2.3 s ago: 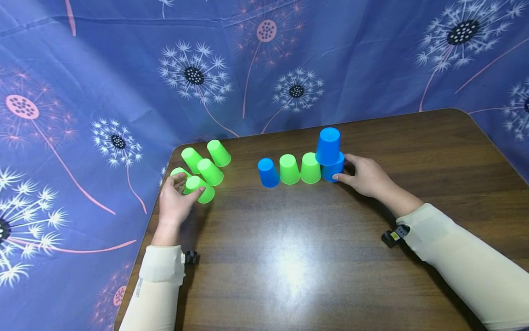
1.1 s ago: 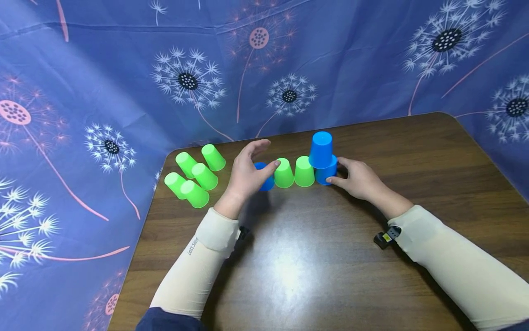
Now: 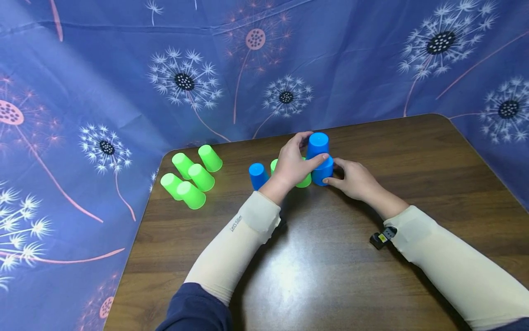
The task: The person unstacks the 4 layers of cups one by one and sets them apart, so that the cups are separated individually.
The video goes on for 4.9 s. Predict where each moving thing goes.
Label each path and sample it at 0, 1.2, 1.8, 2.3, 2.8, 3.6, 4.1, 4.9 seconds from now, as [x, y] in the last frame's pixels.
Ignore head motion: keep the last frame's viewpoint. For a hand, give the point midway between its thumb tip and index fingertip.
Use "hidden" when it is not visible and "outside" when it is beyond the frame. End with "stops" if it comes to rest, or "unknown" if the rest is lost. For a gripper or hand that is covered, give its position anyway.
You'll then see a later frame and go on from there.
blue plastic cup: [318, 148] [277, 150] [224, 169] [186, 183] [156, 193] [168, 205] stops
left hand: [325, 142] [281, 143] [227, 162] [185, 178] [153, 187] [165, 200] [166, 201] [182, 177]

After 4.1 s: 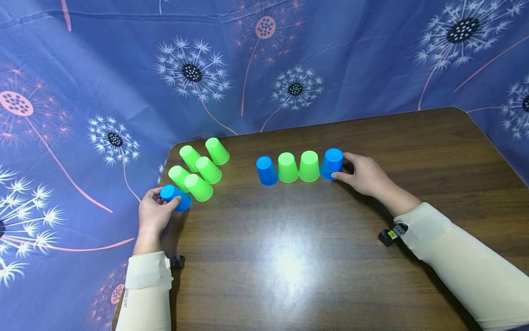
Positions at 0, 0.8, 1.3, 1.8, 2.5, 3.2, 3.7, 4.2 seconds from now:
blue plastic cup: [267, 171] [267, 171] [267, 171] [266, 171] [256, 162] [242, 149] stops
left hand: [173, 194] [190, 170] [251, 163] [270, 162] [259, 153] [243, 140] [239, 139] [238, 138]

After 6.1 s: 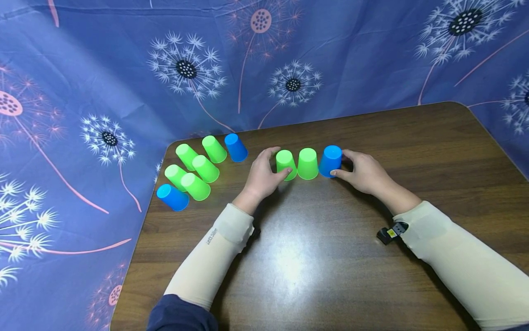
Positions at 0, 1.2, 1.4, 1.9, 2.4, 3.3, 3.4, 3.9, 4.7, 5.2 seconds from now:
green plastic cup: [286, 165] [273, 161] [269, 160] [256, 161] [242, 162] [231, 164] stops
left hand: [290, 158] [276, 155] [272, 154] [259, 154] [244, 154] [232, 156] [232, 156] [231, 151] [283, 150] [301, 158]

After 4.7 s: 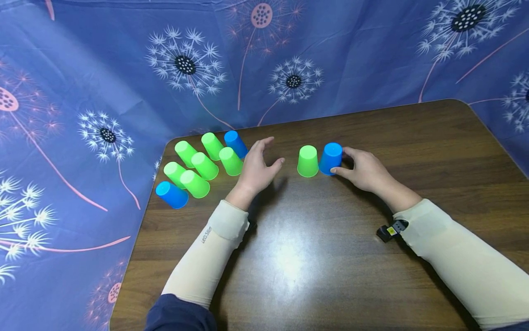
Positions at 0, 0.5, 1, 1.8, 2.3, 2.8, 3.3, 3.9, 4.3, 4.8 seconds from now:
green plastic cup: [308, 161] [308, 161] [308, 161] [304, 160] [279, 162] [259, 165] [240, 172] [222, 180] [220, 183] [221, 184]
left hand: [283, 148] [301, 155] [312, 159] [307, 157] [281, 160] [262, 165] [243, 171] [223, 178] [220, 182] [221, 183]

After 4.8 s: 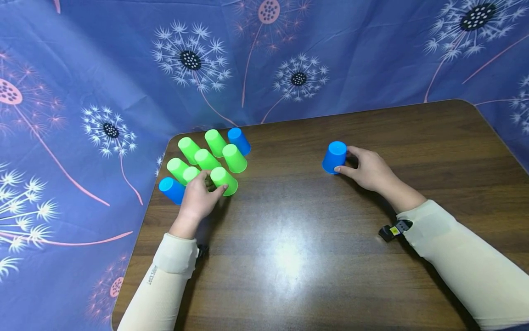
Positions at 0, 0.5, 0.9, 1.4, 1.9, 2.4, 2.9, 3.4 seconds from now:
blue plastic cup: [335, 157] [333, 155] [314, 157] [282, 161] [263, 167] [250, 170] [247, 171] [246, 173]
right hand: [345, 159] [343, 157] [323, 158] [292, 161] [272, 167] [258, 171] [254, 171] [252, 174]

